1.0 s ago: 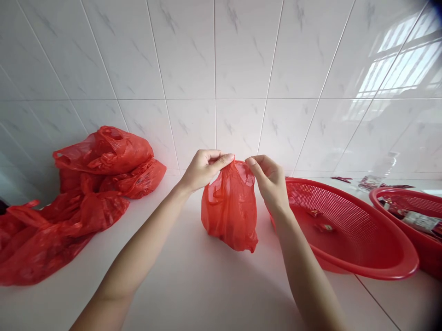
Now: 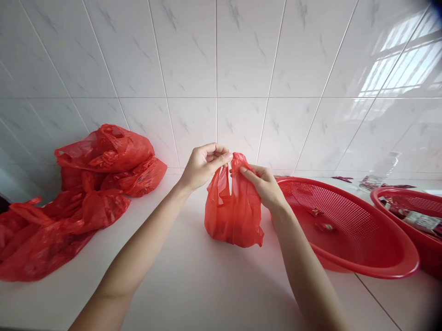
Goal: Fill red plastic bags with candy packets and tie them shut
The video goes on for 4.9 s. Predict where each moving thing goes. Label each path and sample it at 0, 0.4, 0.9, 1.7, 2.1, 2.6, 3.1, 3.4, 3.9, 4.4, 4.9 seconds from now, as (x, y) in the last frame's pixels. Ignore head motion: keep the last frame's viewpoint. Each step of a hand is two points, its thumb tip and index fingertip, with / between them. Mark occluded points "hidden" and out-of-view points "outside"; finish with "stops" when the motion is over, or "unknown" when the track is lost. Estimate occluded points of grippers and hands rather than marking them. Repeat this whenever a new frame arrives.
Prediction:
left hand: (235, 157)/(231, 158) (230, 168)/(231, 157) (226, 165)/(228, 156) (232, 174)/(232, 176) (232, 173)/(235, 167) (227, 169)/(229, 163) (213, 162)/(213, 155) (200, 161)/(197, 156) (235, 179)/(240, 178) (229, 169)/(232, 167) (238, 170)/(239, 165)
right hand: (243, 167)/(237, 173) (246, 161)/(239, 170) (236, 172)/(243, 178) (234, 171)/(240, 178) (233, 174)/(241, 178) (239, 169)/(239, 172) (264, 155)/(257, 166) (270, 153)/(265, 168) (233, 175)/(240, 184) (240, 172)/(241, 182) (234, 183)/(235, 186)

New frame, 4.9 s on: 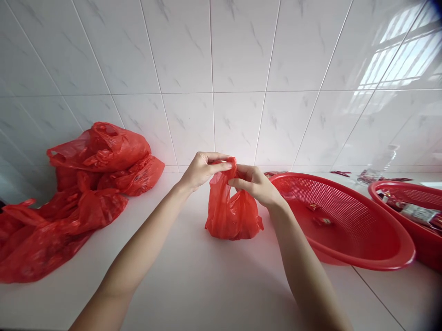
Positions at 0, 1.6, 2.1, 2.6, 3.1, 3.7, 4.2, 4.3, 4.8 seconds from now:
small red plastic bag with candy: (233, 212) (235, 212) (232, 208) (228, 208) (230, 205) (234, 206) (217, 213) (218, 213) (220, 208)
left hand: (235, 166)/(235, 161) (237, 182)/(240, 180) (231, 164)/(234, 170) (214, 175)/(212, 180) (223, 163)/(223, 171) (239, 168)/(238, 171) (215, 159)/(214, 165) (211, 159)/(209, 164) (221, 166)/(219, 174)
right hand: (231, 179)/(232, 183) (236, 168)/(234, 176) (238, 171)/(234, 172) (249, 201)/(245, 205) (243, 169)/(244, 175) (242, 165)/(239, 164) (228, 187)/(217, 178) (226, 192)/(219, 191) (219, 200)/(217, 194)

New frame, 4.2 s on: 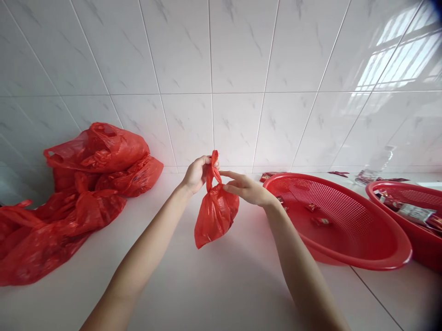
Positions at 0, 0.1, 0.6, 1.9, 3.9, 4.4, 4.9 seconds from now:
small red plastic bag with candy: (216, 213) (217, 214) (219, 209) (225, 210) hidden hidden hidden
red plastic bag stuffed with spare bags: (100, 149) (100, 149) (100, 149) (100, 149) (107, 148) (124, 148) (195, 178)
left hand: (214, 160)/(212, 166) (210, 160)/(208, 165) (220, 166)/(218, 174) (225, 204)/(226, 201) (111, 135)/(94, 131) (155, 142)/(154, 145) (211, 187)/(210, 186)
right hand: (226, 188)/(215, 178) (225, 193)/(218, 191) (218, 200)/(216, 194) (213, 187)/(219, 198) (271, 203)/(266, 196) (262, 210)/(255, 207) (253, 217)/(248, 215)

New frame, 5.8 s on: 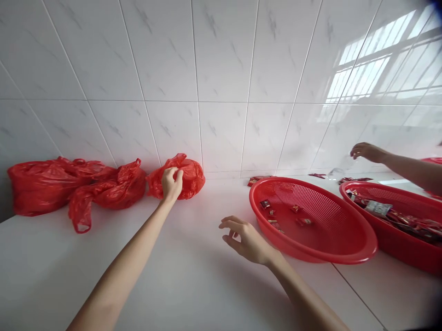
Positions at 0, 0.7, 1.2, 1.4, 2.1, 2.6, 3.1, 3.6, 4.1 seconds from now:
thin red plastic bag: hidden (226, 213) (227, 215) (215, 205) (215, 210) (213, 210) (216, 224) (208, 222) (215, 213)
left hand: (181, 171)/(182, 172) (221, 245)/(235, 243) (222, 220)/(231, 219) (219, 211)/(227, 208) (191, 194)/(194, 184) (183, 194)/(189, 189) (218, 219)/(227, 202) (199, 192)/(195, 175) (185, 191)/(182, 174)
right hand: (226, 237)/(218, 230) (245, 201)/(224, 199) (235, 212)/(223, 205) (236, 208)/(227, 200) (239, 216)/(242, 223) (242, 208)/(237, 213) (232, 213)/(235, 225) (230, 222)/(225, 207) (226, 235)/(229, 248)

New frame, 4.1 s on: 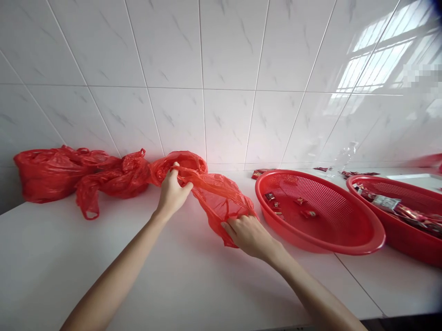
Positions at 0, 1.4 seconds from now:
thin red plastic bag: (221, 204) (214, 217)
left hand: (191, 182)/(187, 165) (198, 214)/(193, 222)
right hand: (231, 226)/(234, 238) (243, 224)/(236, 224)

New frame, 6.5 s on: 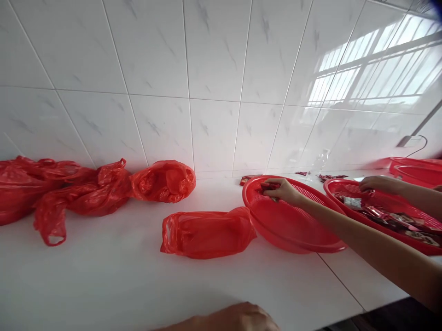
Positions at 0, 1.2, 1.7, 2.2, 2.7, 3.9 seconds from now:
handful of red candy packets: (269, 189) (211, 236) (215, 235) (213, 229) (211, 230) (210, 233)
left hand: outside (211, 270)/(222, 257) (212, 252)/(219, 245) (210, 231)/(211, 231) (213, 235)/(214, 219) (205, 221)/(208, 221)
right hand: (263, 192)/(263, 191) (207, 222)/(206, 218) (222, 217)/(215, 211) (221, 224)/(218, 218) (218, 233)/(222, 229) (219, 227)/(215, 220)

